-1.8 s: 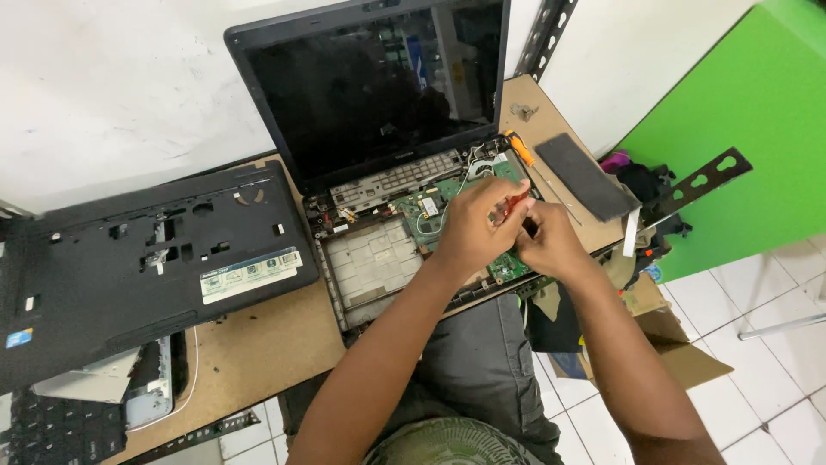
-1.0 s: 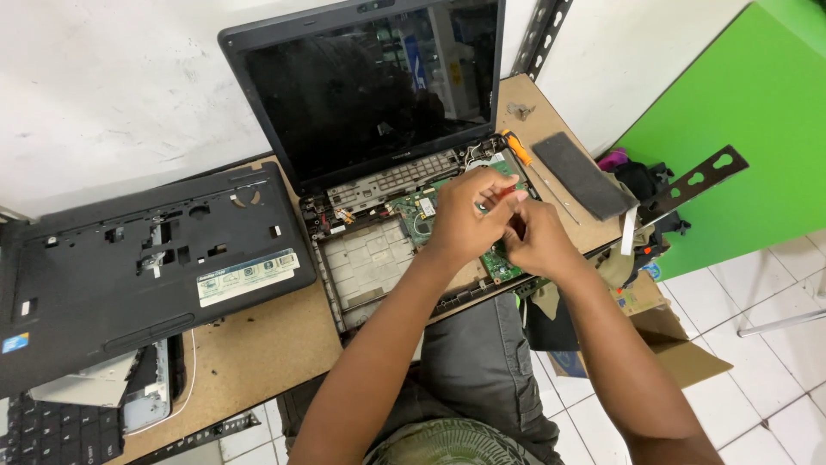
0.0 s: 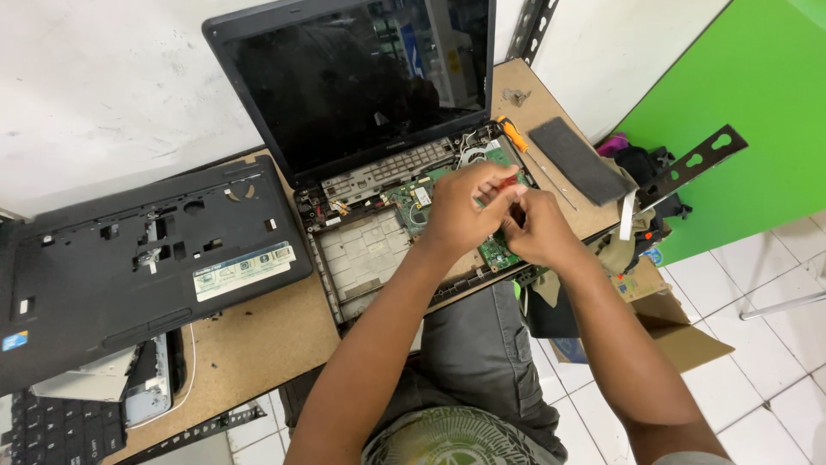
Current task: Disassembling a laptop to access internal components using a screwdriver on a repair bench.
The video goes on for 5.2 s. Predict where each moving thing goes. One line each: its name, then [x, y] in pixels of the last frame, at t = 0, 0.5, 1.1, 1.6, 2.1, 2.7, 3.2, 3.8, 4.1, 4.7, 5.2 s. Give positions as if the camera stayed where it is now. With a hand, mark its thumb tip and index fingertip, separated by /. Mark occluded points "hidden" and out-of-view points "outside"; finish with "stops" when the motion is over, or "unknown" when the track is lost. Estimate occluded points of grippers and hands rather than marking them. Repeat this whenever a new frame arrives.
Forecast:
red-handled screwdriver: [505, 186] [496, 196] [498, 189] [501, 186] [497, 175] [481, 168] [493, 179] [496, 183] [498, 184] [506, 195] [509, 196]
left hand: [519, 183]/[517, 166] [507, 188]/[526, 164] [510, 183]/[527, 161] [517, 190]/[521, 172] [508, 178]/[509, 154] [495, 167]/[488, 144] [512, 176]/[510, 155] [513, 182]/[513, 161] [512, 184]/[519, 162] [515, 190]/[530, 175] [521, 198]/[526, 175]
right hand: [502, 217]/[507, 222] [504, 209]/[500, 216] [518, 228]/[522, 227] [519, 225]/[529, 229] [506, 219]/[514, 225] [492, 220]/[495, 220] [505, 211]/[492, 208] [497, 203]/[494, 201] [500, 209]/[497, 212] [502, 209]/[500, 221] [504, 211]/[511, 225]

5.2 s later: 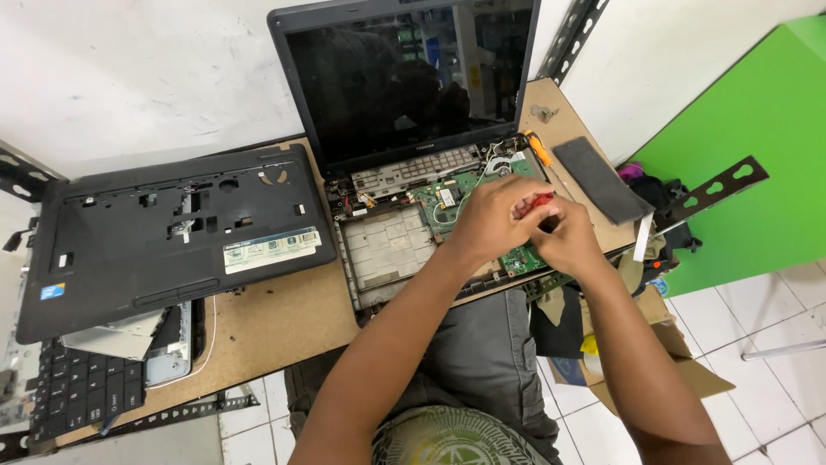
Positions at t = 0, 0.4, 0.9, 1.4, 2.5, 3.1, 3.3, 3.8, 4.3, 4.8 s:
left hand: [546, 206]/[554, 185] [538, 199]/[555, 180] [540, 197]/[555, 184] [544, 202]/[547, 194] [539, 200]/[551, 180] [549, 201]/[554, 180] [541, 194]/[553, 179] [543, 200]/[547, 189] [542, 200]/[533, 194] [544, 199]/[536, 195]
right hand: [526, 219]/[533, 232] [515, 222]/[523, 232] [524, 229]/[529, 235] [522, 228]/[524, 232] [524, 232]/[517, 230] [513, 230]/[511, 231] [522, 229]/[518, 230] [519, 227]/[520, 232] [522, 228]/[525, 230] [526, 234]/[524, 233]

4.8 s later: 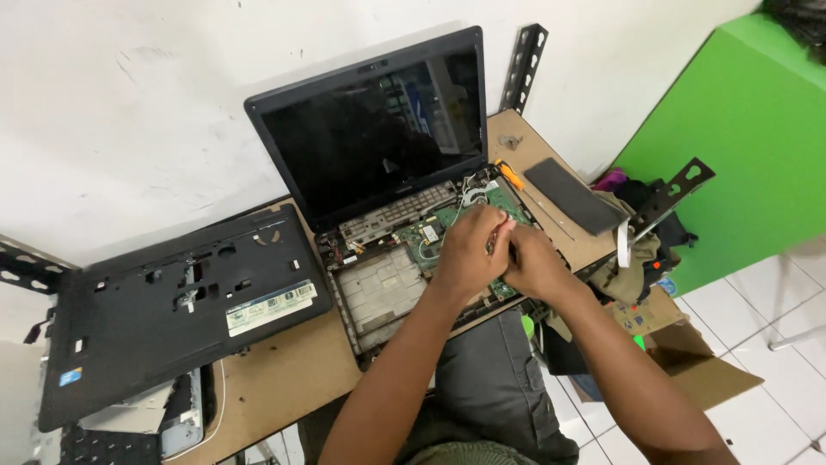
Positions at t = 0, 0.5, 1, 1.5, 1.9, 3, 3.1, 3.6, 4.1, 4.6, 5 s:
left hand: [513, 224]/[506, 222] [515, 225]/[522, 223] [516, 225]/[531, 216] [519, 225]/[525, 217] [517, 225]/[524, 213] [517, 225]/[518, 216] [515, 227]/[517, 217] [517, 226]/[507, 218] [511, 225]/[526, 205] [514, 224]/[513, 205] [515, 225]/[520, 206]

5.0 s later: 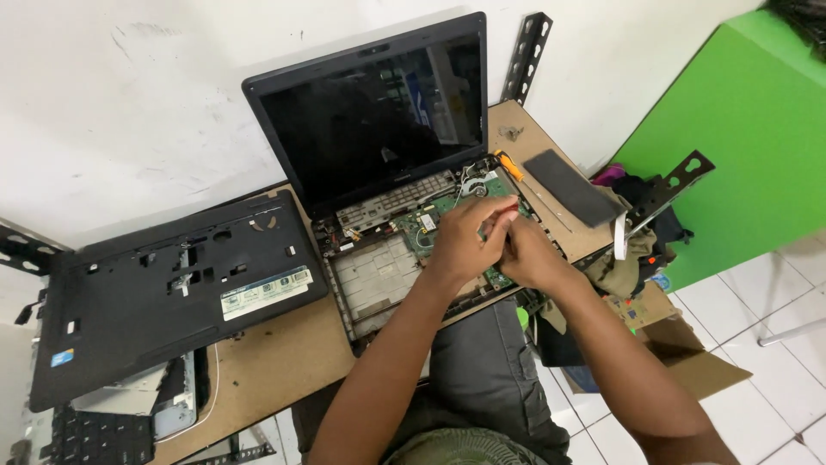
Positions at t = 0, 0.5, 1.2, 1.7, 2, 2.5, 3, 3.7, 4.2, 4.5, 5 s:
red-handled screwdriver: [497, 220] [499, 221] [495, 228] [496, 231] [493, 230] [496, 226] [432, 226] [121, 403] [132, 398] [143, 387] [152, 383]
left hand: [515, 214]/[520, 195] [518, 218]/[507, 211] [516, 215]/[521, 199] [515, 217]/[522, 202] [507, 217]/[524, 201] [516, 213]/[524, 190] [447, 214]/[439, 192] [70, 393]/[56, 367] [86, 388]/[66, 368] [101, 378]/[80, 359] [111, 368]/[95, 349]
right hand: [504, 251]/[497, 241] [500, 251]/[494, 245] [499, 253]/[498, 246] [501, 251]/[493, 246] [497, 252]/[488, 240] [505, 244]/[493, 236] [442, 276]/[429, 273] [302, 347]/[291, 349] [244, 393]/[238, 386] [250, 387]/[227, 377] [246, 389]/[229, 381]

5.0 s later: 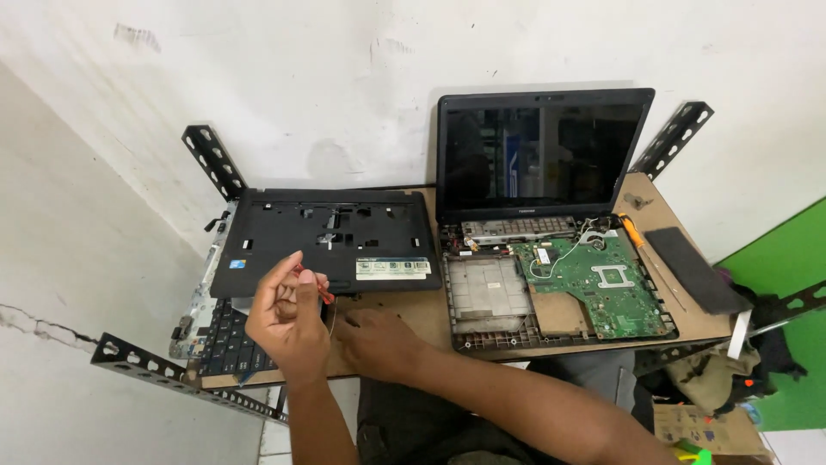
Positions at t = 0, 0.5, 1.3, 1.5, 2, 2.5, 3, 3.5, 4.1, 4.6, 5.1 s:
red-handled screwdriver: [324, 296] [331, 296] [415, 292] [425, 294] [438, 301] [439, 302] [441, 302] [437, 302] [440, 305] [449, 306] [453, 308]
left hand: [305, 273]/[299, 255] [312, 273]/[306, 255] [389, 278]/[378, 261] [402, 281]/[392, 266] [422, 289]/[413, 271] [420, 289]/[412, 272] [423, 295]/[413, 278] [417, 295]/[406, 280] [423, 297]/[414, 283] [429, 300]/[419, 286] [440, 302]/[428, 288]
right hand: [351, 341]/[342, 328] [361, 350]/[343, 340] [449, 314]/[451, 306] [455, 314]/[461, 311] [465, 314]/[465, 303] [472, 322]/[471, 314] [473, 316]/[486, 312] [472, 315]/[483, 316] [473, 321]/[484, 311] [479, 317]/[485, 314] [490, 317]/[491, 315]

